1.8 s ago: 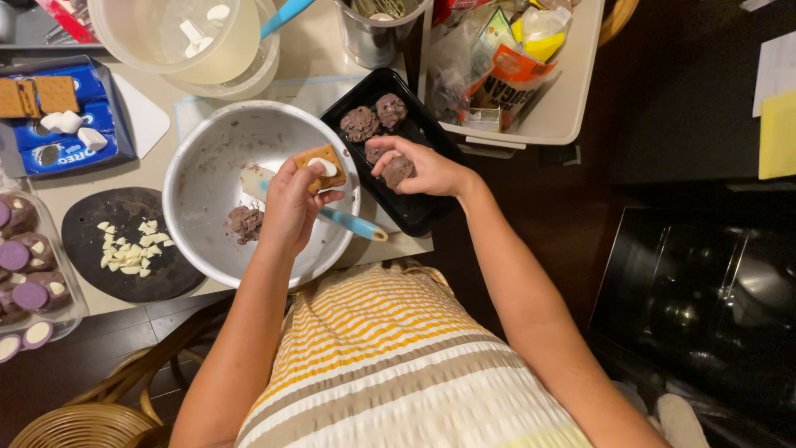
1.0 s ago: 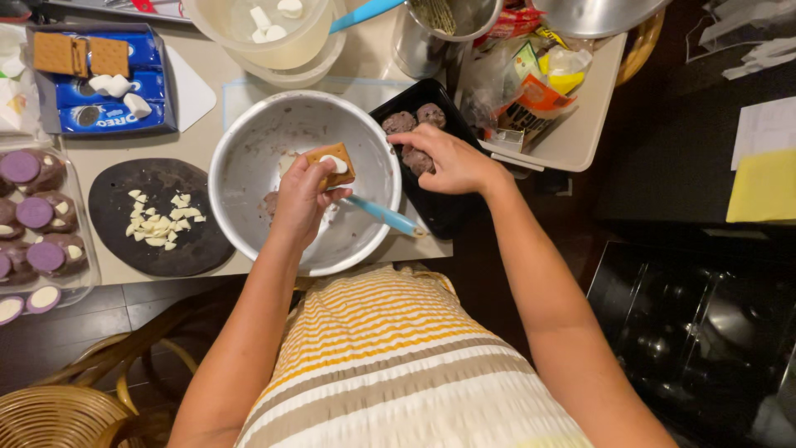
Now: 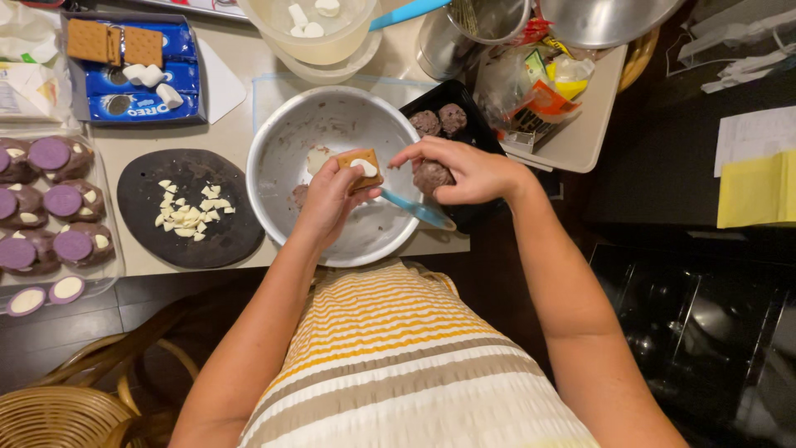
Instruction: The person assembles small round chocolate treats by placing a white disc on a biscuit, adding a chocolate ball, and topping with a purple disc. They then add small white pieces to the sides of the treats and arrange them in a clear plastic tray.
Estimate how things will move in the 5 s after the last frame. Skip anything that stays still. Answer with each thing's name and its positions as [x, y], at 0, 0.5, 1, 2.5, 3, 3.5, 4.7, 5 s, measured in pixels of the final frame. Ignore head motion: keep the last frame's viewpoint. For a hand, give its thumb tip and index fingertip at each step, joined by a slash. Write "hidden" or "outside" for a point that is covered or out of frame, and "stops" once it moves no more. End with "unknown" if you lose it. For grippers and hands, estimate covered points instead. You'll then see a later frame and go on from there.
square brown biscuit with white marshmallow disc: [361, 168] [361, 167] [344, 166] hidden hidden [353, 187] hidden hidden
chocolate dough ball: [432, 177] [408, 192] [409, 165] [362, 179] [351, 190] [380, 179] [344, 219] [356, 211]
left hand: [356, 166]/[366, 155] [356, 162]/[370, 155] [342, 160]/[353, 156] [345, 172]/[369, 173] [331, 164]/[363, 167] [278, 137]/[377, 146] [312, 155]/[389, 168] [315, 157]/[387, 170]
right hand: [440, 194]/[395, 165] [419, 208]/[366, 161] [413, 162]/[399, 141] [364, 192]/[370, 134] [332, 214]/[334, 163] [344, 165]/[348, 157] [332, 253]/[324, 194] [359, 262]/[332, 182]

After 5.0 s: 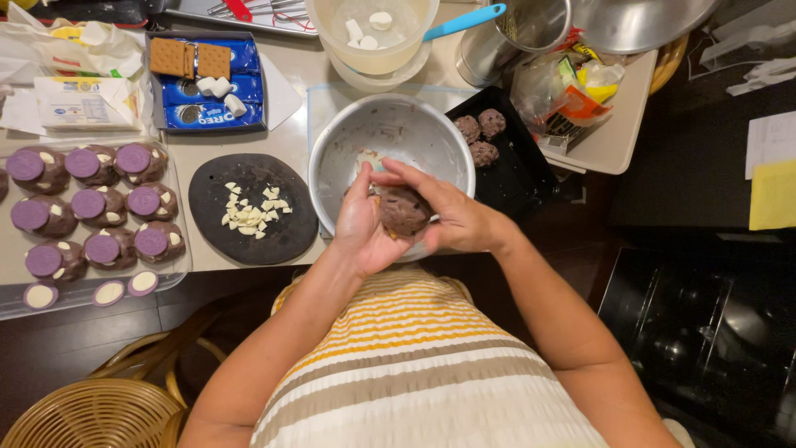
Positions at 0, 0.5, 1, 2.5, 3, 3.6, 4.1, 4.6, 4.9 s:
chocolate dough ball: [403, 210] [385, 211] hidden [390, 216] [392, 224] [393, 229] [394, 233] [387, 220] [388, 223]
left hand: [362, 160]/[429, 172] [365, 158]/[427, 163] [373, 167]/[424, 157] [347, 161]/[414, 147] [351, 165]/[416, 156] [341, 173]/[405, 156] [359, 169]/[434, 171] [328, 165]/[411, 153] [337, 165]/[428, 161]
right hand: [410, 258]/[385, 182] [384, 238]/[366, 184] [377, 204]/[365, 170] [371, 239]/[369, 197] [373, 248]/[364, 205] [371, 223]/[368, 204] [392, 229]/[361, 204] [352, 236]/[356, 190] [366, 259]/[359, 214]

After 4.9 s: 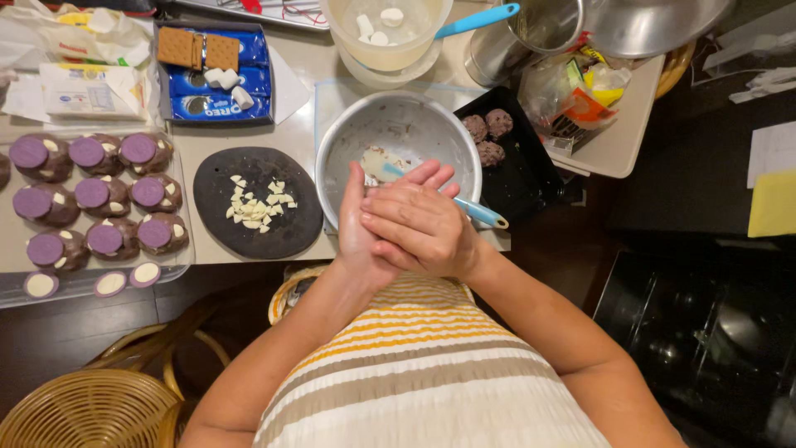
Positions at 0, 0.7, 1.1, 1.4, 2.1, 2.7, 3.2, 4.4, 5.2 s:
chocolate dough ball: [394, 221] [397, 227] [387, 205] [374, 213] [290, 239] [253, 238] [114, 258] [54, 223] outside
left hand: [344, 161]/[435, 159] [350, 149]/[435, 150] [347, 152]/[420, 145] [330, 150]/[417, 149] [281, 165]/[354, 182] [221, 170]/[319, 159] [116, 202]/[203, 180] [127, 243]/[83, 198] [286, 224]/[275, 207]
right hand: [371, 256]/[365, 210] [394, 277]/[380, 200] [442, 209]/[413, 124] [405, 204]/[359, 160] [334, 275]/[299, 181] [273, 279]/[253, 222] [216, 267]/[121, 245] [222, 181]/[218, 158] [301, 222]/[299, 202]

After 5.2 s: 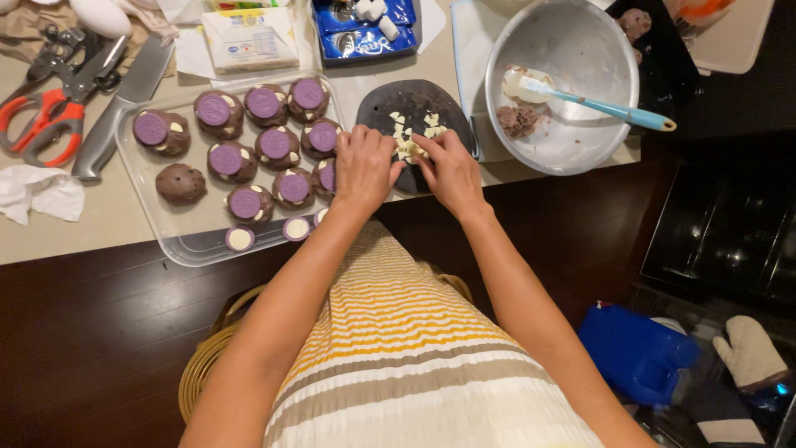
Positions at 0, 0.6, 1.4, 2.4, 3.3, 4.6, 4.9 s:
small white chocolate piece: hidden hidden [179, 191] [198, 207] [186, 203] [196, 183] [198, 183]
small white chocolate piece: hidden [423, 129] hidden hidden [172, 172] stops
left hand: [400, 165]/[392, 148] [399, 149]/[393, 144] [206, 196]/[197, 193] [237, 209]/[227, 203] [231, 207]/[221, 200] [231, 187]/[226, 181] [233, 188]/[229, 182]
right hand: [418, 160]/[415, 139] [428, 131]/[428, 124] [247, 178]/[246, 172] [247, 167]/[241, 162] [263, 168]/[235, 155] [255, 196]/[237, 175] [256, 195]/[239, 175]

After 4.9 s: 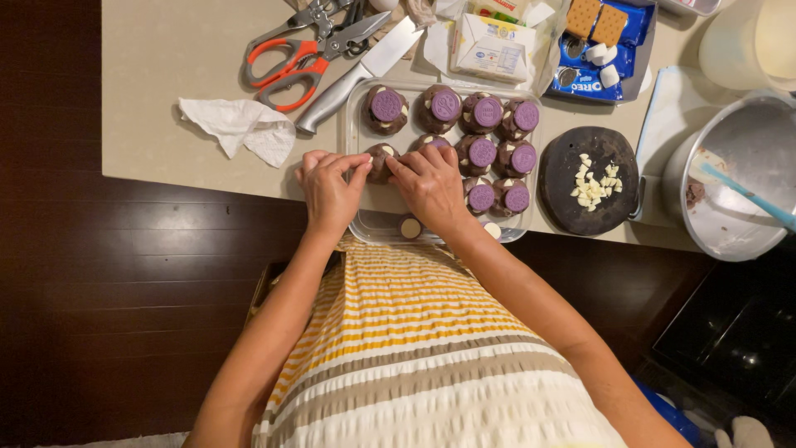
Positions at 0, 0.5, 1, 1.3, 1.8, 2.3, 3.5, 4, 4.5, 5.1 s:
left hand: [370, 167]/[367, 160] [375, 184]/[369, 162] [370, 180]/[362, 148] [448, 202]/[456, 184] [515, 206]/[524, 189] [469, 187]/[475, 170] [376, 184]/[370, 161] [379, 185]/[372, 158] [384, 197]/[389, 172] [373, 181]/[365, 165]
right hand: [393, 181]/[389, 159] [411, 179]/[393, 151] [457, 170]/[449, 145] [564, 210]/[567, 205] [539, 192]/[536, 178] [537, 179]/[541, 173] [390, 172]/[393, 148] [392, 171]/[397, 137] [413, 163]/[389, 153] [405, 176]/[394, 160]

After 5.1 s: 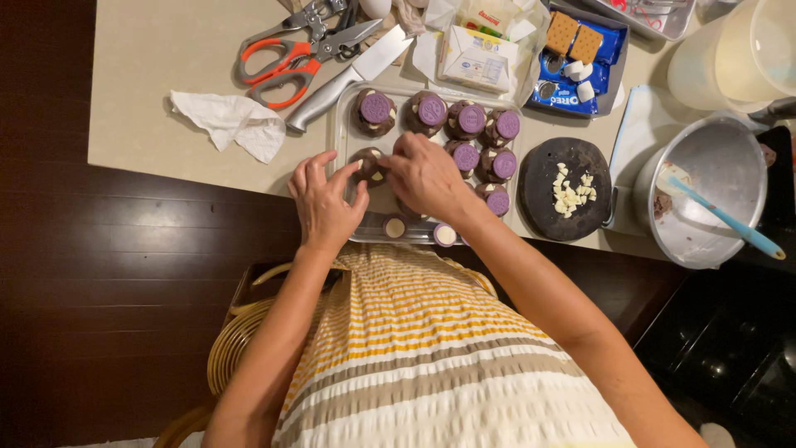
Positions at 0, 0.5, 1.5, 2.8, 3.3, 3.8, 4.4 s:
purple cookie disc with white cream: [394, 228] [394, 228] [394, 228] [394, 228] [392, 226] [390, 182] [374, 165]
left hand: [360, 183]/[353, 167] [365, 178]/[354, 166] [381, 168]/[369, 137] [349, 200]/[335, 190] [396, 225]/[371, 206] [374, 184]/[365, 167] [361, 186]/[361, 156]
right hand: [392, 179]/[381, 162] [376, 183]/[378, 158] [513, 123]/[519, 104] [407, 209]/[397, 199] [420, 182]/[409, 165] [389, 197]/[379, 159] [374, 185]/[376, 151]

